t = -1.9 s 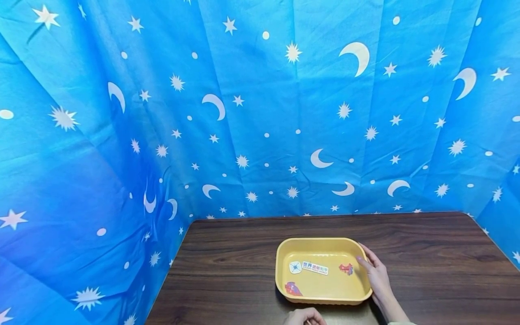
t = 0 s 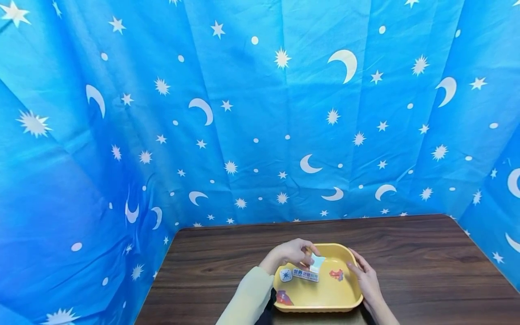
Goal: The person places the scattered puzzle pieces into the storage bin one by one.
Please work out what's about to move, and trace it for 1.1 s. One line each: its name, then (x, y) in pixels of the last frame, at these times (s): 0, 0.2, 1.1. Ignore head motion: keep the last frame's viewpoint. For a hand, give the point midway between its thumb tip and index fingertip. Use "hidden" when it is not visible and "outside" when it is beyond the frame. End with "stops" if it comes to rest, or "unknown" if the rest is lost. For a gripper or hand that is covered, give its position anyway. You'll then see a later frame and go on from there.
light blue puzzle piece: (316, 264) (316, 271) (309, 294)
left hand: (303, 257) (303, 266) (294, 283)

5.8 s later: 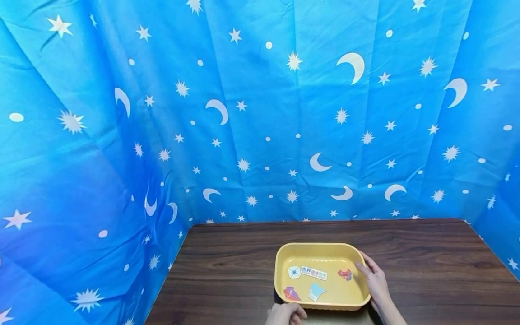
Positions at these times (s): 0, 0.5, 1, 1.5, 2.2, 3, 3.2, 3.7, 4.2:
light blue puzzle piece with red and white stripe: hidden (322, 280) (338, 255) (344, 248) (346, 280) (348, 287) stops
left hand: (293, 313) (309, 273) (324, 245) (332, 244) (333, 272) (334, 275) (331, 272) (315, 256) unknown

